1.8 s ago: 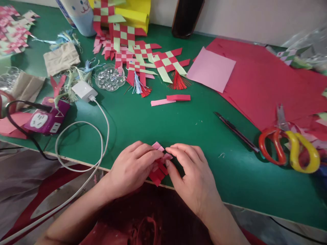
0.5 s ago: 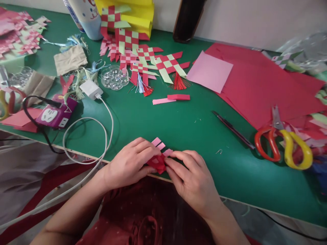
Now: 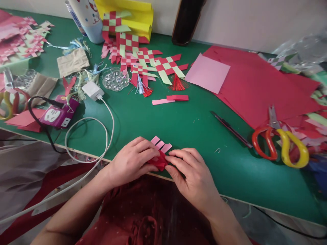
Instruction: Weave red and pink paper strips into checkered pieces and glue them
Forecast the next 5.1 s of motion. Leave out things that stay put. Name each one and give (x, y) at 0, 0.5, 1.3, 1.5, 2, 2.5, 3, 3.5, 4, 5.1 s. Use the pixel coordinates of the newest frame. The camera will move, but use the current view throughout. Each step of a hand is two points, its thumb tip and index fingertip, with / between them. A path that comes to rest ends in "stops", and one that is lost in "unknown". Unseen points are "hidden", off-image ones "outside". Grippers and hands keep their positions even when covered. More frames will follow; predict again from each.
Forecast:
left hand: (160, 165)/(160, 158) (154, 160)/(156, 161) (156, 169)/(156, 162) (155, 164)/(155, 162) (154, 163)/(156, 160) (155, 162)/(156, 160) (149, 161)/(157, 159) (147, 163)/(159, 158) (154, 159)/(158, 160) (152, 157)/(162, 162)
right hand: (168, 165)/(164, 159) (167, 161)/(166, 158) (169, 154)/(167, 154) (167, 165)/(167, 162) (160, 165)/(160, 161) (157, 162)/(157, 163) (162, 164)/(160, 160) (162, 165)/(161, 160) (167, 165)/(164, 162) (168, 156)/(166, 156)

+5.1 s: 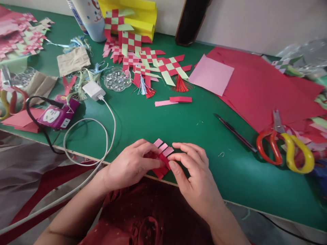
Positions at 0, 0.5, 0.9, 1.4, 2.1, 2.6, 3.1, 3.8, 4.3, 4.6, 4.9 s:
left hand: (155, 161)/(165, 166) (157, 161)/(162, 167) (158, 167)/(165, 167) (158, 160)/(168, 156) (156, 160)/(167, 149) (155, 160)/(167, 148) (156, 160)/(168, 146) (153, 158)/(166, 150) (155, 160)/(165, 154) (157, 160)/(165, 153) (157, 159)/(161, 161)
right hand: (172, 161)/(169, 160) (166, 162)/(170, 166) (167, 163)/(168, 164) (172, 151)/(173, 143) (168, 162)/(169, 165) (168, 161)/(169, 159) (169, 161)/(169, 165) (168, 163)/(169, 162) (169, 161)/(171, 151) (169, 159)/(168, 152) (170, 158)/(168, 156)

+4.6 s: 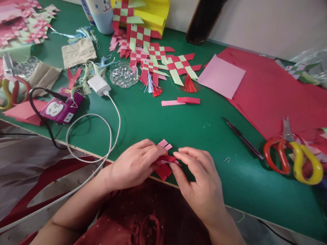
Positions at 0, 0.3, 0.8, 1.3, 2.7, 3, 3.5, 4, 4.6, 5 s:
left hand: (162, 161)/(171, 156) (162, 161)/(166, 163) (160, 162)/(167, 161) (159, 162)/(167, 158) (160, 162)/(169, 158) (160, 162)/(166, 162) (159, 161)/(170, 150) (161, 162)/(166, 165) (160, 163)/(164, 163) (163, 163)/(168, 162)
right hand: (174, 162)/(174, 155) (175, 160)/(173, 159) (175, 161)/(174, 158) (177, 161)/(175, 153) (171, 161)/(169, 161) (172, 155)/(171, 159) (173, 154)/(169, 148) (185, 153)/(180, 146) (172, 162)/(171, 160) (173, 162)/(171, 159)

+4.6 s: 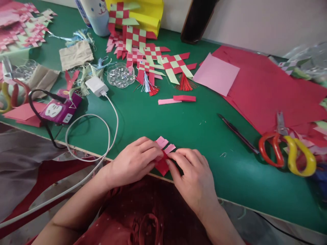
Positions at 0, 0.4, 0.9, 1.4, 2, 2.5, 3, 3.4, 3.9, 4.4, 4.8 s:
left hand: (158, 159)/(161, 159) (160, 160)/(165, 158) (160, 165)/(167, 157) (162, 184)/(168, 158) (158, 184)/(169, 157) (153, 181)/(167, 156) (150, 187)/(154, 156) (148, 189)/(155, 163) (153, 162)/(157, 142) (154, 161)/(160, 148) (151, 161)/(163, 152)
right hand: (170, 159)/(168, 156) (171, 159)/(168, 156) (172, 146)/(171, 143) (170, 144)/(171, 147) (173, 167)/(168, 165) (170, 178)/(161, 172) (170, 180)/(161, 174) (170, 181)/(162, 177) (170, 183)/(160, 177) (172, 181)/(161, 175) (173, 178)/(164, 168)

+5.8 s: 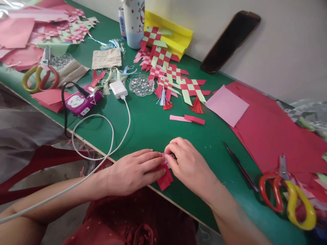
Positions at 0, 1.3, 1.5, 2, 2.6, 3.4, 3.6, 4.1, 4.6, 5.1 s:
left hand: (152, 176)/(166, 170) (150, 171)/(163, 167) (151, 170)/(164, 165) (152, 172)/(167, 166) (153, 174)/(165, 169) (152, 172)/(164, 168) (154, 173)/(168, 166) (154, 174)/(165, 169) (161, 184)/(166, 168) (161, 173)/(170, 170)
right hand: (169, 152)/(167, 157) (174, 150)/(168, 151) (172, 153)/(168, 155) (174, 157)/(173, 160) (174, 160)/(177, 159) (170, 157)/(167, 157) (171, 158)/(168, 159) (172, 156)/(170, 159) (178, 164)/(180, 163) (176, 161)/(176, 165)

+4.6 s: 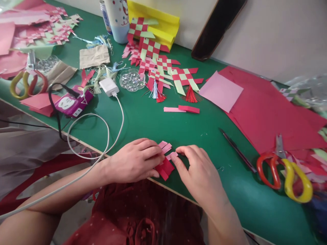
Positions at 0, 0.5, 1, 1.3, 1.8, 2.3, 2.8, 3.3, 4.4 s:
red and pink woven paper piece: (163, 161) (164, 160) (168, 158) (171, 156) (171, 154) (171, 155) (170, 154) (171, 154) (178, 156)
left hand: (160, 174)/(163, 160) (159, 165)/(168, 161) (163, 162)/(171, 159) (171, 184)/(178, 157) (166, 184)/(175, 159) (161, 191)/(167, 168) (154, 187)/(168, 166) (153, 187)/(165, 160) (181, 147)/(178, 151)
right hand: (175, 154)/(177, 153) (173, 152)/(173, 156) (177, 149)/(177, 153) (181, 145)/(180, 146) (179, 170)/(176, 169) (180, 170)/(176, 170) (178, 169)/(174, 165) (177, 167)/(171, 165) (177, 169)/(170, 165)

